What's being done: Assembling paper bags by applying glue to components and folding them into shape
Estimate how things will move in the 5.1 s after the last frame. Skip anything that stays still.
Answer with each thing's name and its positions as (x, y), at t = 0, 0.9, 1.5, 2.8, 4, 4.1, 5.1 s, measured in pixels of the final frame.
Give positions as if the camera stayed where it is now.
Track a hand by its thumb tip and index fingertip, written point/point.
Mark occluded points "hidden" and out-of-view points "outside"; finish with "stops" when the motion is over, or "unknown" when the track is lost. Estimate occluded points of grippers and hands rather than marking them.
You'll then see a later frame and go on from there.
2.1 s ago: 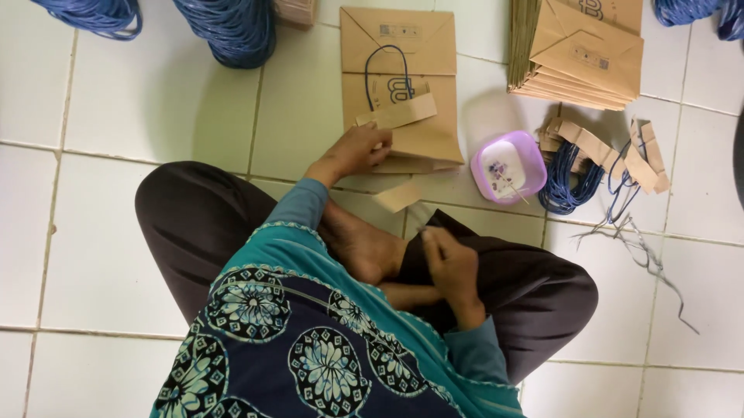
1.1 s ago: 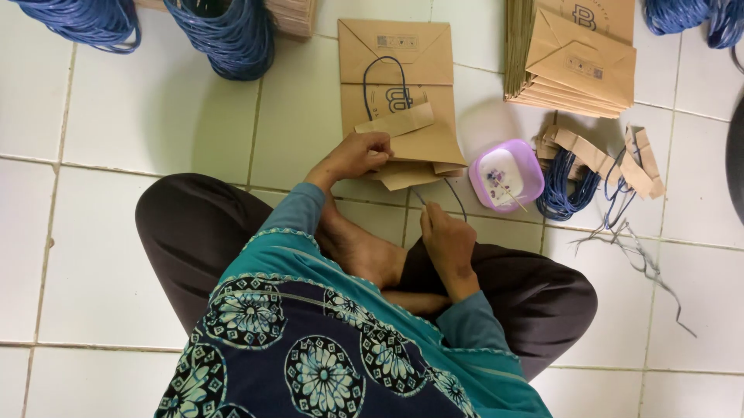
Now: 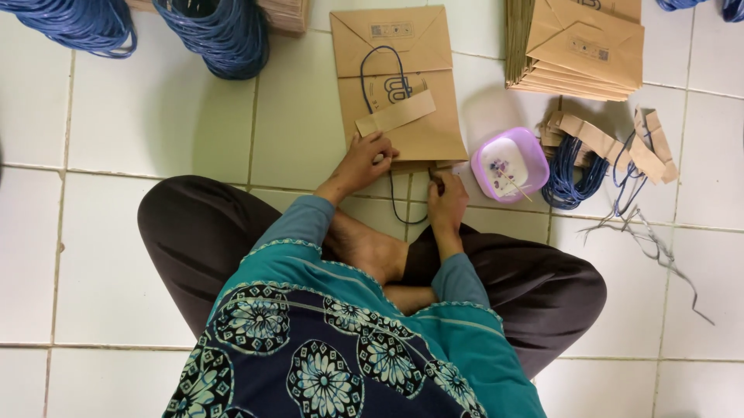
right hand: (434, 182)/(435, 173) (433, 182)/(432, 172) (435, 182)/(431, 172) (434, 181)/(430, 169) (394, 197)/(390, 183) (394, 197)/(389, 184) (434, 181)/(434, 173)

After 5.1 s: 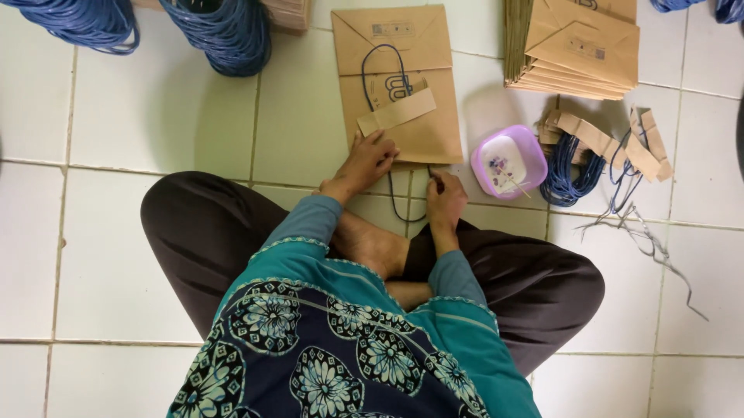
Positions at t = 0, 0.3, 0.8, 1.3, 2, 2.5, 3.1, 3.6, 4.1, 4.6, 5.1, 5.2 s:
blue cord handle with paper strip: (389, 89) (389, 89) (389, 89) (389, 89) (389, 89) (389, 89) (397, 112) (439, 139) (406, 154) stops
thin wooden glue applicator stick: (517, 186) (517, 186) (517, 186) (517, 186) (517, 186) (517, 186) (517, 186) (517, 186) (515, 181) (513, 169) stops
left hand: (393, 159)/(392, 157) (395, 159)/(392, 157) (395, 161)/(392, 159) (390, 172)/(393, 162) (431, 164)/(444, 145) (433, 160)/(447, 138) (388, 152)/(377, 128) (437, 240)/(436, 163) (415, 179)/(414, 153) (417, 185)/(415, 157) stops
right hand: (433, 178)/(433, 170) (433, 179)/(431, 172) (433, 179)/(431, 171) (410, 170)/(422, 151) (400, 188)/(406, 163) (410, 160)/(426, 127) (416, 144)/(423, 127) (460, 157)/(480, 146) (512, 184)/(521, 184) (511, 167)/(511, 163) (514, 169)/(511, 166) (510, 173)/(509, 168)

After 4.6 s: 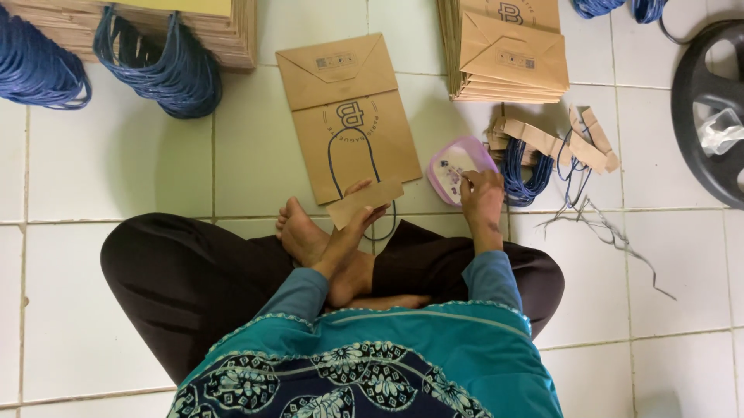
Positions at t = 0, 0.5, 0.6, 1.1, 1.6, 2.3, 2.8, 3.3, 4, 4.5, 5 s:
thin wooden glue applicator stick: (467, 181) (466, 181) (466, 184) (409, 197) (405, 196) (403, 192) (413, 190) (406, 193) (385, 206) (474, 195) (466, 190)
left hand: (372, 208)/(369, 181) (375, 209)/(370, 182) (375, 207)/(370, 179) (369, 203)/(365, 179) (328, 209)/(330, 194) (380, 188)/(378, 181) (377, 198)/(376, 181) (369, 198)/(374, 183) (370, 202)/(376, 193) (372, 205)/(373, 181) (375, 211)/(367, 177)
right hand: (465, 179)/(464, 175) (468, 181)/(465, 178) (465, 185)/(464, 181) (419, 206)/(418, 200) (417, 205)/(414, 200) (411, 205)/(408, 199) (421, 200)/(418, 194) (416, 206)/(413, 200) (401, 220)/(396, 214) (480, 198)/(479, 194) (470, 194)/(469, 191)

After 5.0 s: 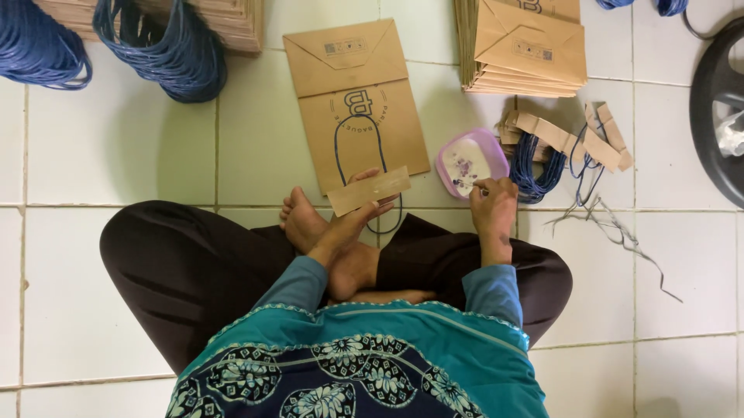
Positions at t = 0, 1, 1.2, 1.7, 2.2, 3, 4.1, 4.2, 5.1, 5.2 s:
blue cord handle with paper strip: (363, 165) (361, 163) (360, 163) (363, 164) (387, 157) (387, 153) (389, 157) (394, 158) (387, 154) (388, 154)
thin wooden glue applicator stick: (474, 185) (410, 195) (426, 189) (408, 195) (410, 195) (405, 201) (416, 187) (393, 197) (403, 190) (386, 196)
left hand: (381, 204)/(374, 168) (378, 202)/(373, 166) (381, 202)/(377, 165) (379, 206)/(376, 165) (357, 181)/(377, 162) stops
right hand: (478, 189)/(477, 186) (423, 202)/(422, 195) (439, 197)/(439, 192) (423, 201)/(421, 196) (425, 202)/(423, 196) (420, 204)/(421, 200) (431, 196)/(430, 195) (410, 203)/(412, 201) (411, 204)/(411, 198) (395, 210)/(394, 203)

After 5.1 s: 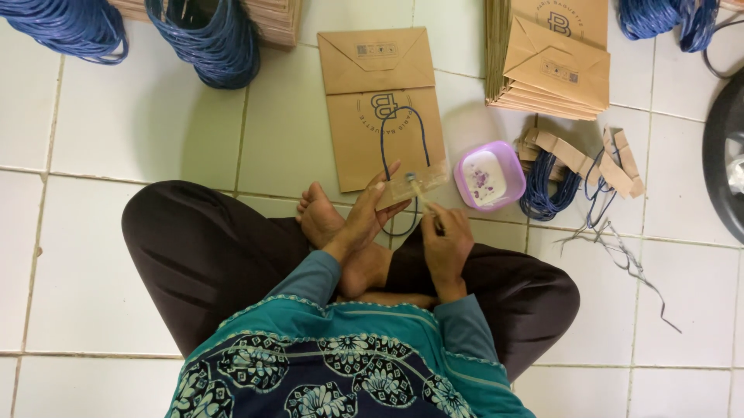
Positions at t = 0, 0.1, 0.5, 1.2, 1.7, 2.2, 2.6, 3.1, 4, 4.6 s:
blue cord handle with paper strip: (408, 159) (408, 159) (407, 157) (392, 162) (391, 164) (389, 160) (391, 158) (395, 162) stops
thin wooden glue applicator stick: (421, 195) (404, 200) (404, 201) (408, 214) (488, 193) (499, 194) (402, 207) (411, 204) (412, 209) (425, 200)
right hand: (427, 210)/(428, 204) (411, 214)/(411, 208) (413, 215)/(412, 208) (416, 222)/(416, 215) (496, 198)/(495, 195) (504, 196)/(503, 193) (415, 211)/(414, 207) (423, 209)/(422, 206) (425, 209)/(423, 208) (439, 207)/(436, 203)

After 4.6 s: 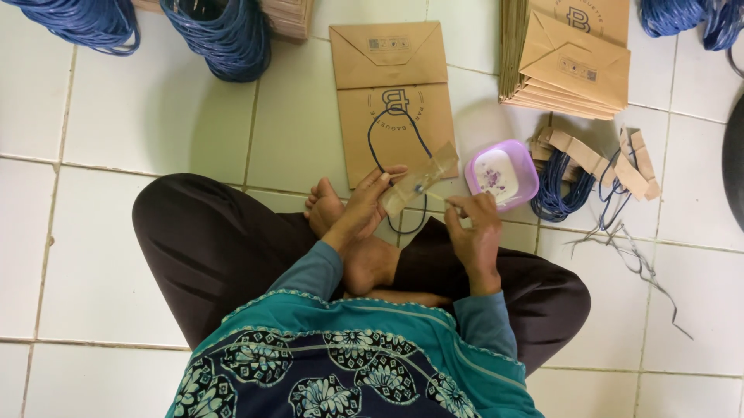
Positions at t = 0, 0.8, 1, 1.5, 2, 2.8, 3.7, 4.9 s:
blue cord handle with paper strip: (407, 158) (408, 166) (407, 166) (413, 167) (425, 206) (515, 166) (416, 197) (409, 203)
thin wooden glue applicator stick: (436, 196) (452, 186) (450, 189) (517, 194) (516, 196) stops
left hand: (388, 174)/(403, 167) (389, 178)/(403, 174) (388, 178)/(403, 173) (390, 179)/(402, 175) (386, 181)/(409, 184) (385, 187)/(390, 154) (387, 160)/(386, 157) (389, 174)/(388, 173)
right hand: (450, 204)/(447, 199) (469, 195)/(465, 190) (460, 198)/(459, 193) (521, 184)/(521, 189) (456, 199)/(437, 186) (541, 182)/(535, 179) (439, 203)/(439, 204) (432, 187)/(433, 181)

